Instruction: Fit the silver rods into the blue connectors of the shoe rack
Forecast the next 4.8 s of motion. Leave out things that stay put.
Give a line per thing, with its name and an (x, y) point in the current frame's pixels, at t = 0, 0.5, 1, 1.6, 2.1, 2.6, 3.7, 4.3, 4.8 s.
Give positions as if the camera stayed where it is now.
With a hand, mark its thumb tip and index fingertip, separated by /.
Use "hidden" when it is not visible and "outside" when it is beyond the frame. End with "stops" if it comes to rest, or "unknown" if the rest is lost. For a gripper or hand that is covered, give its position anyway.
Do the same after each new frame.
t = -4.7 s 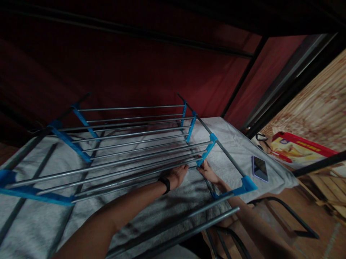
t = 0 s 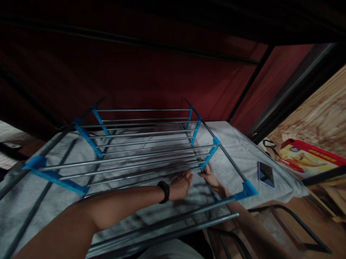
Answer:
silver and blue shoe rack: hidden (147, 161) (147, 161) (149, 158) (148, 157) (148, 158) (152, 158) (152, 158) (154, 156)
left hand: (188, 190)/(193, 179) (136, 186)/(147, 170) (8, 184)/(26, 173) (83, 191)/(89, 185) (83, 191)/(87, 185) (85, 191)/(85, 189) (90, 188)/(91, 189) (91, 193)/(92, 185) (90, 198)/(92, 193)

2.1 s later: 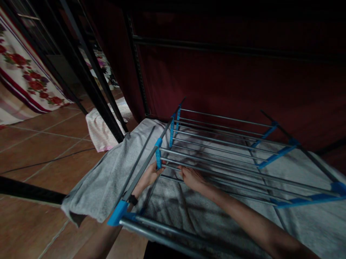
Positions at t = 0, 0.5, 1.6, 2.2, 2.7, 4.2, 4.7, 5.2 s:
silver and blue shoe rack: (222, 164) (222, 165) (225, 167) (221, 166) (222, 164) (219, 158) stops
left hand: (164, 169)/(165, 165) (166, 170)/(165, 168) (168, 169)/(167, 169) (166, 173)/(166, 166) (163, 176)/(164, 173) (168, 175)/(164, 172) unknown
right hand: (180, 174)/(176, 171) (181, 175)/(177, 172) (188, 178)/(184, 172) (204, 198)/(191, 193) (195, 185)/(189, 180) (200, 188)/(191, 177) (318, 238)/(290, 214) (340, 226)/(325, 214)

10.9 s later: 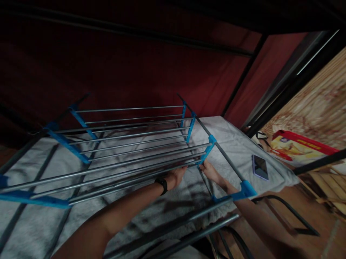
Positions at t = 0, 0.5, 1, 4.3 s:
silver and blue shoe rack: hidden hidden (142, 154) (130, 169)
silver rod: hidden (140, 181) (141, 180) (127, 192)

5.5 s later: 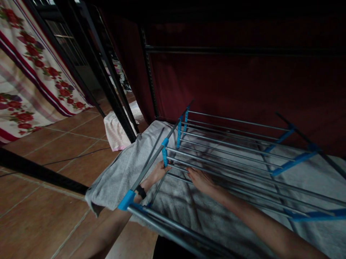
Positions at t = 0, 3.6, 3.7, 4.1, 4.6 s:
right hand: (188, 175)/(185, 173) (209, 182)/(209, 180) stops

